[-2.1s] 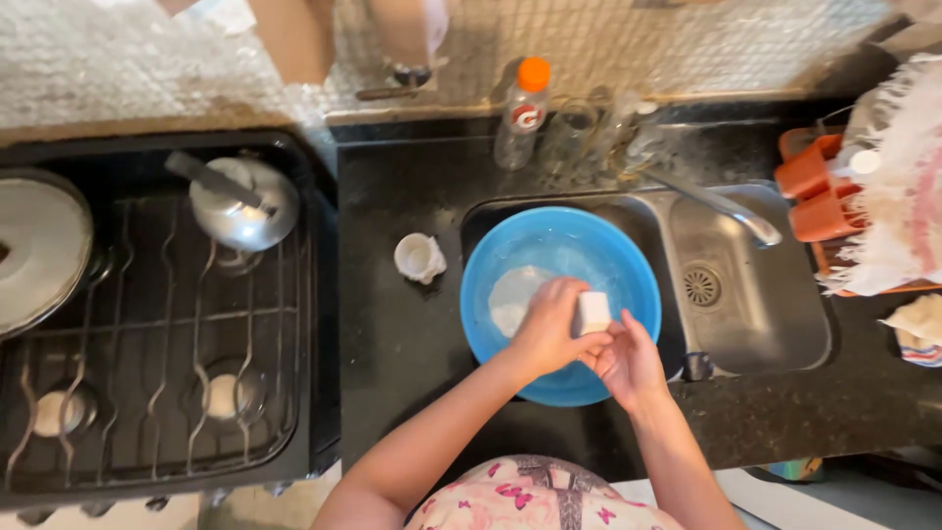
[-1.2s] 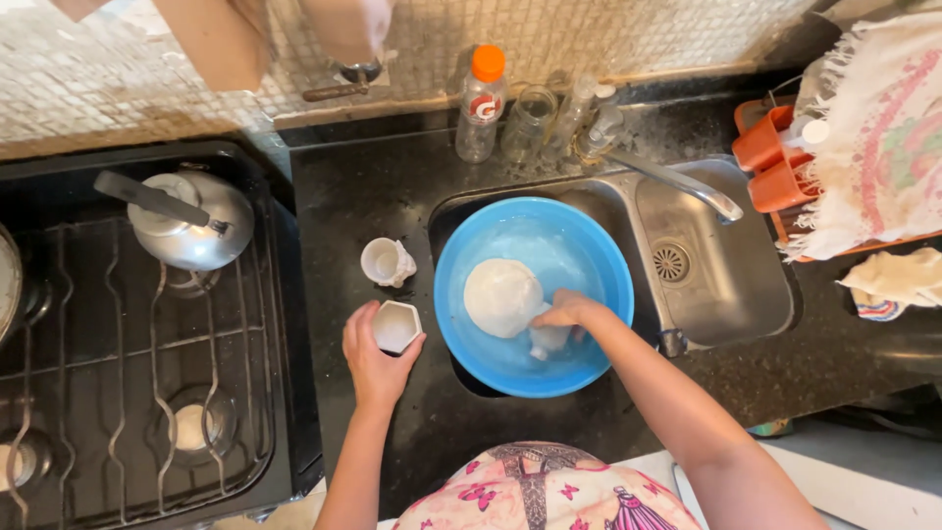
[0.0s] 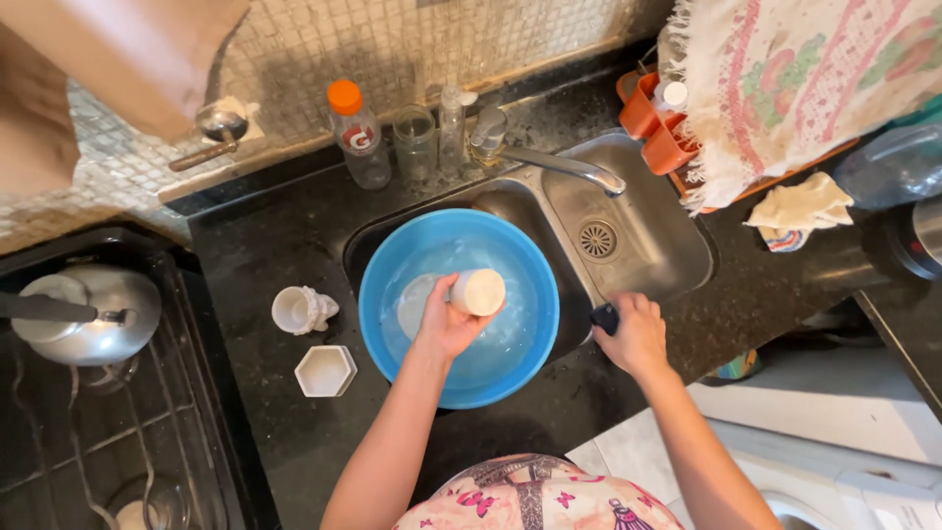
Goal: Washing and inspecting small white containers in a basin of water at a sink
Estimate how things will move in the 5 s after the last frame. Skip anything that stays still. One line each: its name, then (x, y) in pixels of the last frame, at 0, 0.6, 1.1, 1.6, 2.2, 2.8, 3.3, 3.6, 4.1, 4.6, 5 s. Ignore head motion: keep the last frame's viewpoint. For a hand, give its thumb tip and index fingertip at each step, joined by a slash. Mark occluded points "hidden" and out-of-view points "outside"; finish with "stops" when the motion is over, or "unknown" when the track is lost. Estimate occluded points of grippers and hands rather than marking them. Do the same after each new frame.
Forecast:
white ribbed bottle-shaped vase: (477, 293) (483, 273) (478, 304) (476, 312) stops
black sandpaper piece: (605, 317) (578, 290) (555, 275) (485, 263) (472, 260) (486, 254) (474, 254) (477, 251) (502, 260) (500, 261) (500, 252)
left hand: (456, 271)/(474, 282) (463, 272)/(474, 268) (499, 338)/(485, 282) (506, 359)/(483, 281) (498, 353)/(480, 280) (499, 353)/(480, 279) (499, 354)/(480, 281) (502, 353)/(482, 282) (495, 343)/(476, 273) (492, 343)/(477, 274) (488, 339)/(474, 272)
right hand: (594, 333)/(610, 300) (576, 301)/(601, 309) (564, 296)/(593, 294) (508, 298)/(485, 275) (502, 292)/(474, 273) (512, 290)/(484, 271) (508, 294)/(471, 271) (510, 293)/(477, 270) (532, 291)/(497, 269) (527, 293)/(494, 268) (526, 293)/(492, 263)

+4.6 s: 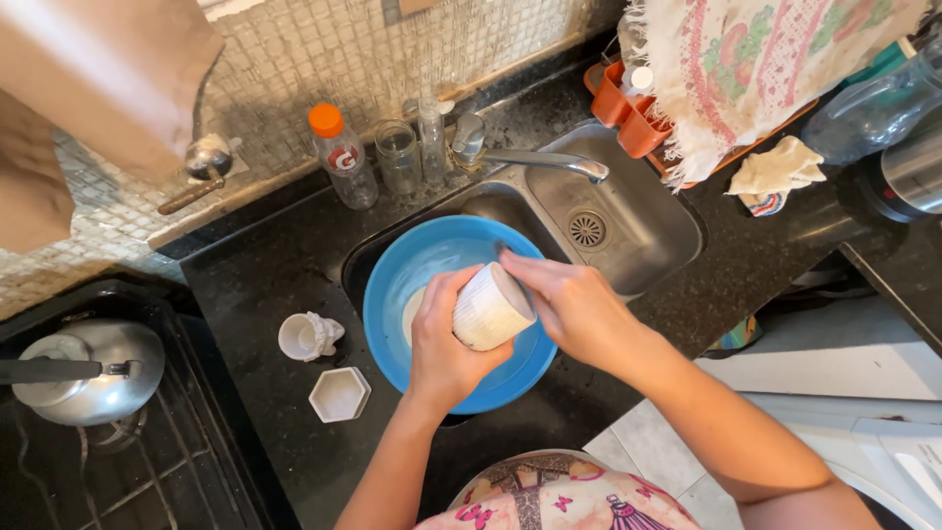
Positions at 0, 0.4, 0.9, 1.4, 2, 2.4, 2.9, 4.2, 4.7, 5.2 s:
white ribbed bottle-shaped vase: (492, 308) (491, 307) (493, 308) (489, 308) (472, 303) (481, 315) (479, 314) (486, 313) (454, 289) (487, 307)
black sandpaper piece: (503, 252) (502, 243) (505, 243) (496, 244) (533, 244) (459, 258) (454, 264) (478, 247) (567, 244) (471, 262)
left hand: (506, 335)/(482, 268) (502, 332)/(480, 266) (505, 333)/(483, 267) (503, 331)/(477, 267) (496, 344)/(467, 284) (515, 354)/(485, 290) (510, 350)/(482, 290) (502, 323)/(479, 269) (428, 298)/(467, 256) (511, 327)/(484, 272)
right hand: (534, 280)/(498, 260) (534, 280)/(496, 255) (538, 277)/(501, 257) (529, 279)/(490, 260) (551, 262)/(533, 240) (506, 289)/(464, 281) (508, 293)/(460, 285) (517, 286)/(477, 266) (576, 253)/(569, 230) (515, 290)/(471, 284)

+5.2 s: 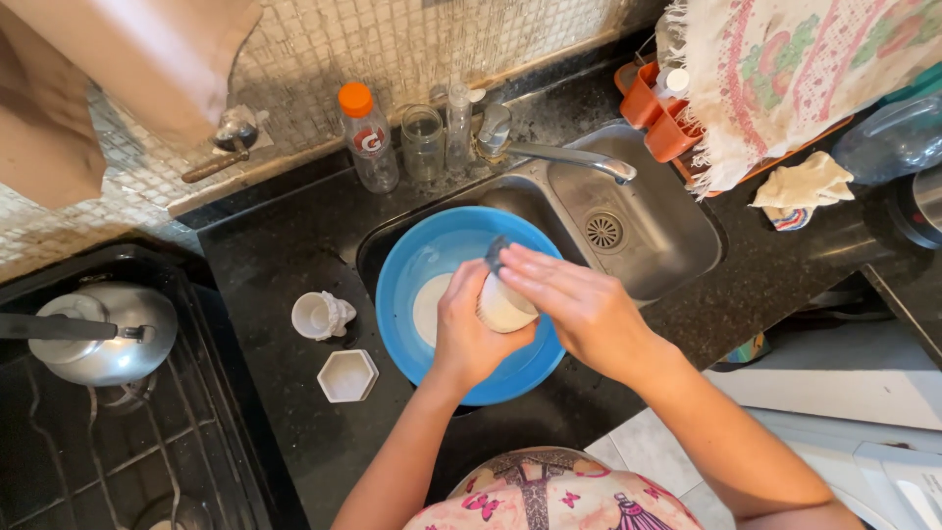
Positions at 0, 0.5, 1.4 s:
right hand: (541, 286)/(497, 276) (549, 273)/(506, 258) (543, 292)/(509, 256)

